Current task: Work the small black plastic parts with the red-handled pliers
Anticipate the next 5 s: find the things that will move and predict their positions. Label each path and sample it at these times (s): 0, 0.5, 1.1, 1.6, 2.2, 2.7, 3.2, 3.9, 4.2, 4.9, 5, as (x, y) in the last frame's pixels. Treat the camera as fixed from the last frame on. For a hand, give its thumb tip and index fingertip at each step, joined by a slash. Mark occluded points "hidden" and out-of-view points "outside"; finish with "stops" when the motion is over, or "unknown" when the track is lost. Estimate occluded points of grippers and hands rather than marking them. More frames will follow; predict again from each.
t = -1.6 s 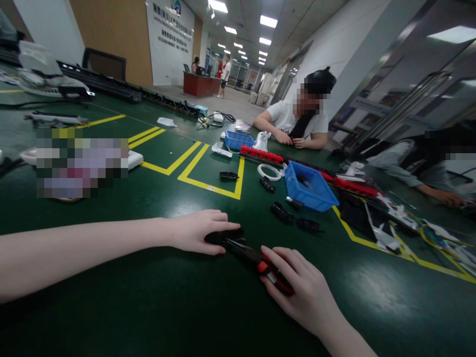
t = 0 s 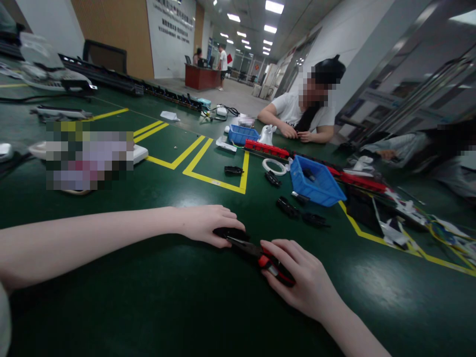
red-handled needle-nose pliers: (263, 257) (266, 256) (276, 251) (270, 256) (268, 260) (267, 261) (267, 266) (262, 267) stops
small black plastic part: (231, 234) (230, 235) (230, 235) (221, 235) (226, 241) (225, 244) (228, 249) stops
left hand: (229, 244)/(245, 234) (229, 244)/(245, 233) (231, 243)/(229, 233) (228, 243)/(221, 235) (230, 256)/(224, 237) (228, 257)/(227, 239) (229, 264)/(233, 244) (229, 272)/(227, 245) (230, 271)/(225, 245) (231, 267)/(223, 242) (232, 267)/(224, 243)
right hand: (270, 267)/(261, 242) (272, 265)/(266, 239) (279, 262)/(281, 233) (273, 267)/(275, 242) (274, 268)/(272, 244) (271, 269)/(271, 248) (263, 280)/(268, 255) (260, 282)/(266, 260) stops

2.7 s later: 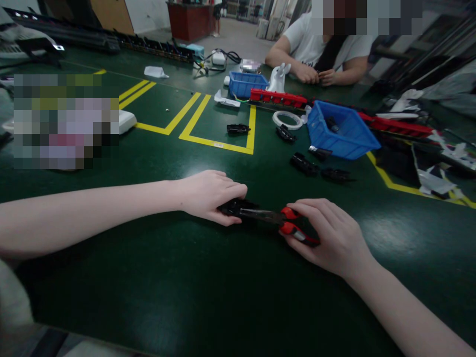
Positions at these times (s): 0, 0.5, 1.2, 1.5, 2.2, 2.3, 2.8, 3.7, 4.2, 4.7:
left hand: (239, 220)/(236, 203) (240, 227)/(243, 207) (241, 235)/(238, 209) (242, 234)/(236, 209) (243, 230)/(233, 207) (244, 230)/(234, 207) (245, 228)/(232, 206) stops
right hand: (288, 229)/(288, 208) (279, 240)/(285, 215) (276, 242)/(282, 220) (278, 242)/(282, 220) (277, 240)/(282, 219) (278, 240)/(282, 219) (279, 239)/(284, 216) (281, 235)/(284, 213) (279, 235)/(282, 214) (281, 232)/(286, 208)

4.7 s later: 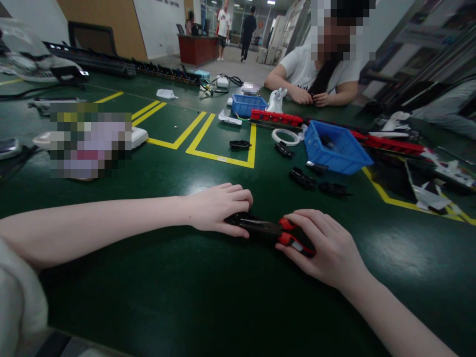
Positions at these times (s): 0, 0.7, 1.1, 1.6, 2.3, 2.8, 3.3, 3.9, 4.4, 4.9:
red-handled needle-nose pliers: (280, 231) (279, 233) (280, 232) (280, 233) (281, 236) (281, 232) (289, 234) (294, 224) (296, 202) (279, 203)
left hand: (247, 236)/(245, 216) (247, 236)/(245, 216) (246, 237)/(245, 217) (246, 238)/(245, 216) (246, 240)/(242, 218) (247, 239)/(241, 219) (247, 241)/(239, 220) (248, 238)/(239, 218) (249, 233)/(237, 215) (259, 225)/(242, 216)
right hand: (280, 243)/(284, 220) (278, 241)/(284, 222) (280, 241)/(284, 218) (280, 241)/(284, 221) (284, 246)/(285, 223) (283, 244)/(285, 221) (294, 238)/(294, 217) (306, 223)/(295, 207) (303, 207)/(293, 194) (276, 204)/(281, 201)

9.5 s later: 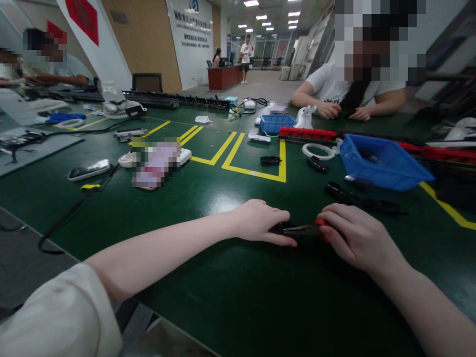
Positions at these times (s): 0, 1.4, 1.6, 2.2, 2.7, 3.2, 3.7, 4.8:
right hand: (319, 224)/(317, 223) (320, 229)/(321, 231) (321, 229)/(322, 230) (320, 232)/(319, 232) (323, 232)/(322, 231) (324, 227)/(320, 228) (321, 230)/(322, 230) (329, 228)/(325, 227)

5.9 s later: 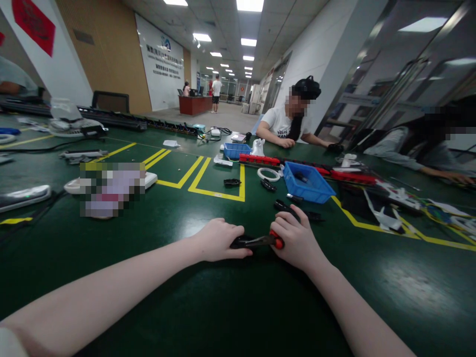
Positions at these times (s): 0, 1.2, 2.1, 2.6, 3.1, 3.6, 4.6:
red-handled needle-nose pliers: (271, 239) (272, 240) (269, 241) (268, 242) (268, 244) (264, 245) (275, 228)
left hand: (252, 254)/(236, 242) (251, 254)/(236, 242) (250, 256)/(236, 243) (251, 256)/(236, 243) (250, 256)/(237, 242) (251, 257)/(236, 243) (248, 254)/(248, 234)
right hand: (274, 236)/(272, 235) (274, 236)/(274, 236) (270, 238)/(269, 239) (272, 242)/(271, 242) (268, 246)/(265, 235) (265, 243)/(265, 237) (264, 232)/(274, 227)

